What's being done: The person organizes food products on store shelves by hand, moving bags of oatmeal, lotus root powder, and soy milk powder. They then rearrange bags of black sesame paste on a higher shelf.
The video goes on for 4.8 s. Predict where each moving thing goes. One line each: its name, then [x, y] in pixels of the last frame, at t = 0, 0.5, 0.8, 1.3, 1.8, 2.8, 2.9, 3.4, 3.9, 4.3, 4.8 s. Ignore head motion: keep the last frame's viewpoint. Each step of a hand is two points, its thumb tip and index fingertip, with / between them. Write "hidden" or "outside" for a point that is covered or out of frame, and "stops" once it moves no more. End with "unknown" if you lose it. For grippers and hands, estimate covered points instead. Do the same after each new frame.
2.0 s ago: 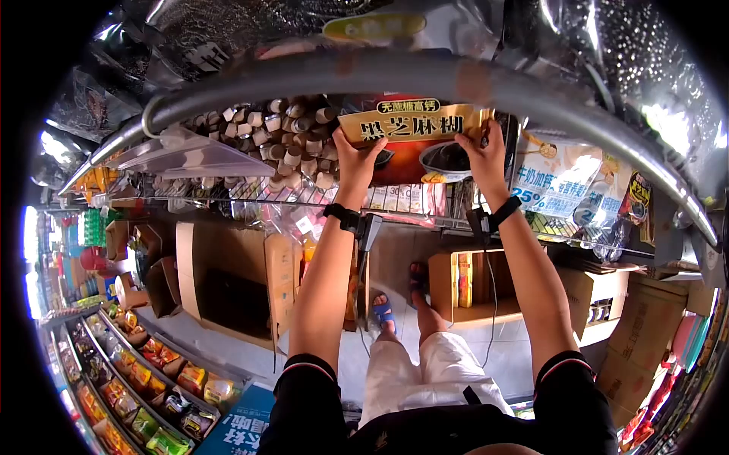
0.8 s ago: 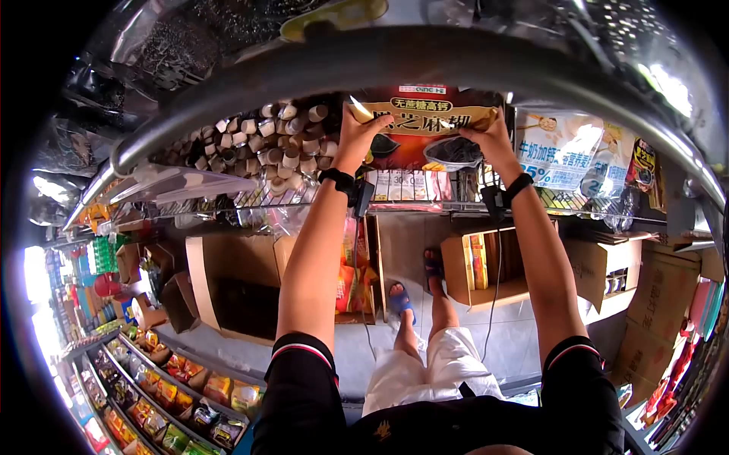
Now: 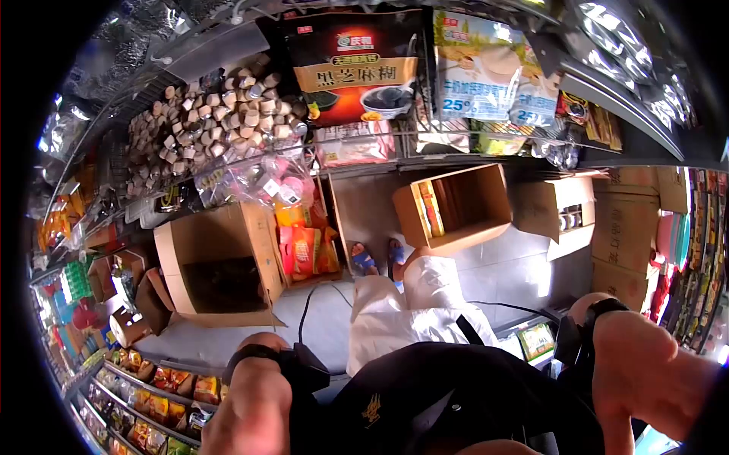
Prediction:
white and blue milk oatmeal bag: [476, 68] [476, 68] [476, 68] [476, 68] [483, 97] [476, 88] [475, 85] [484, 73] stops
white and blue milk oatmeal bag: [535, 89] [535, 89] [535, 89] [535, 89] [535, 89] [535, 89] [535, 89] [534, 101] [547, 88] [539, 72] [540, 85]

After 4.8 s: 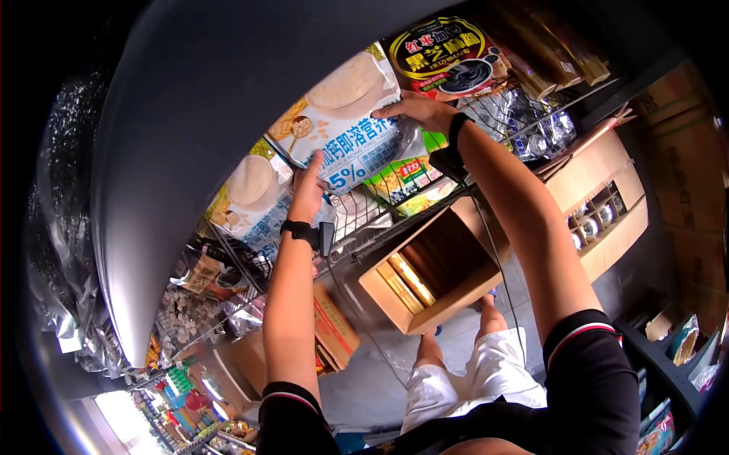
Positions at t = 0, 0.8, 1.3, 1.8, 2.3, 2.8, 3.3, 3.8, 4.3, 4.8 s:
white and blue milk oatmeal bag: [342, 123] [351, 97] [319, 97] [343, 119] stops
left hand: [319, 151]/[325, 150] [297, 123]/[313, 120] [316, 144]/[304, 135] [338, 180]/[329, 174] unknown
right hand: [374, 116]/[366, 103] [389, 125]/[385, 102] [359, 105]/[369, 78] [392, 114]/[401, 91] unknown

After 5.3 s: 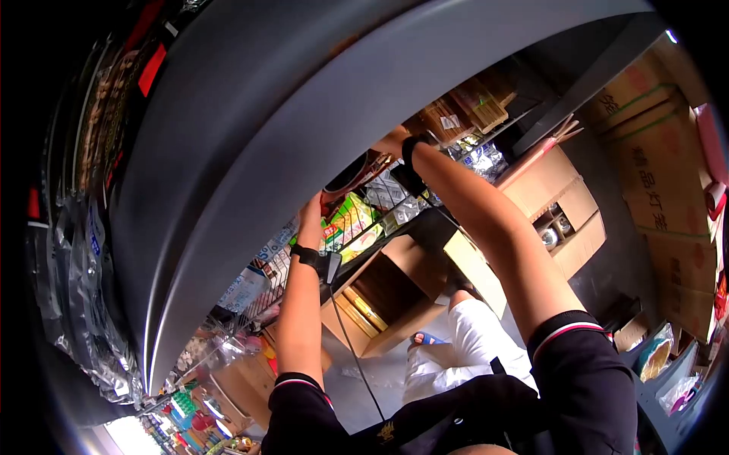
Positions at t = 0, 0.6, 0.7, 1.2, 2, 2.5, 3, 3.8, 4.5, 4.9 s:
black and yellow sesame paste bag: [349, 174] [336, 152] [329, 152] hidden hidden hidden hidden [225, 289] stops
stack of golden brown packets: [465, 111] [465, 111] [465, 111] [465, 111] [469, 118] [469, 105] [433, 106] stops
left hand: [315, 180]/[316, 182] [311, 166]/[292, 161] [305, 161]/[287, 160] [371, 153]/[365, 144] [441, 127]/[408, 110] [466, 139]/[428, 109] unknown
right hand: [353, 145]/[358, 119] [357, 128]/[345, 100] [354, 126]/[339, 100] [397, 142]/[401, 115] [467, 115]/[482, 90] [475, 109]/[495, 70] unknown

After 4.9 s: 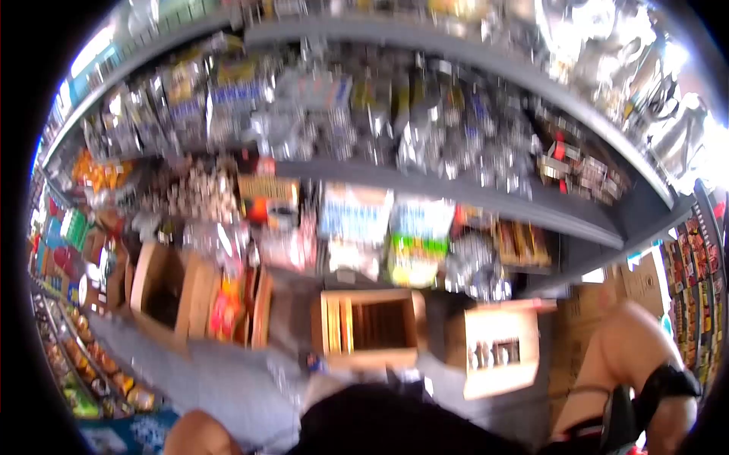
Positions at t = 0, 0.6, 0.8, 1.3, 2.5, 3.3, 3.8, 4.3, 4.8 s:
left hand: outside [84, 342]/[68, 300] [85, 368]/[66, 337] [218, 158]/[224, 123] [444, 167]/[439, 98] [440, 158]/[455, 114] [556, 206]/[568, 176] [568, 186]/[568, 156] [482, 339]/[488, 317]

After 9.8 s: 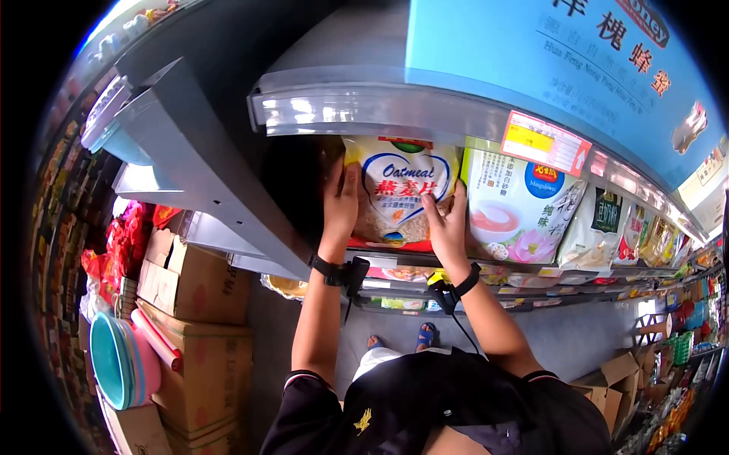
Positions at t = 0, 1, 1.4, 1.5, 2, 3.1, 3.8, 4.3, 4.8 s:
left hand: [352, 169]/[346, 158] [330, 153]/[341, 157] [352, 168]/[360, 166] [356, 172]/[361, 166] [366, 158]/[362, 157] [376, 174]/[371, 169] [378, 172]/[368, 159] [403, 212]/[381, 171] [441, 234]/[406, 192]
right hand: [425, 196]/[446, 178] [428, 163]/[429, 156] [419, 176]/[420, 167] [421, 183]/[425, 173] [421, 168]/[434, 165] [413, 207]/[434, 193] [412, 211]/[448, 188] [414, 219]/[440, 189] [491, 237]/[502, 220]

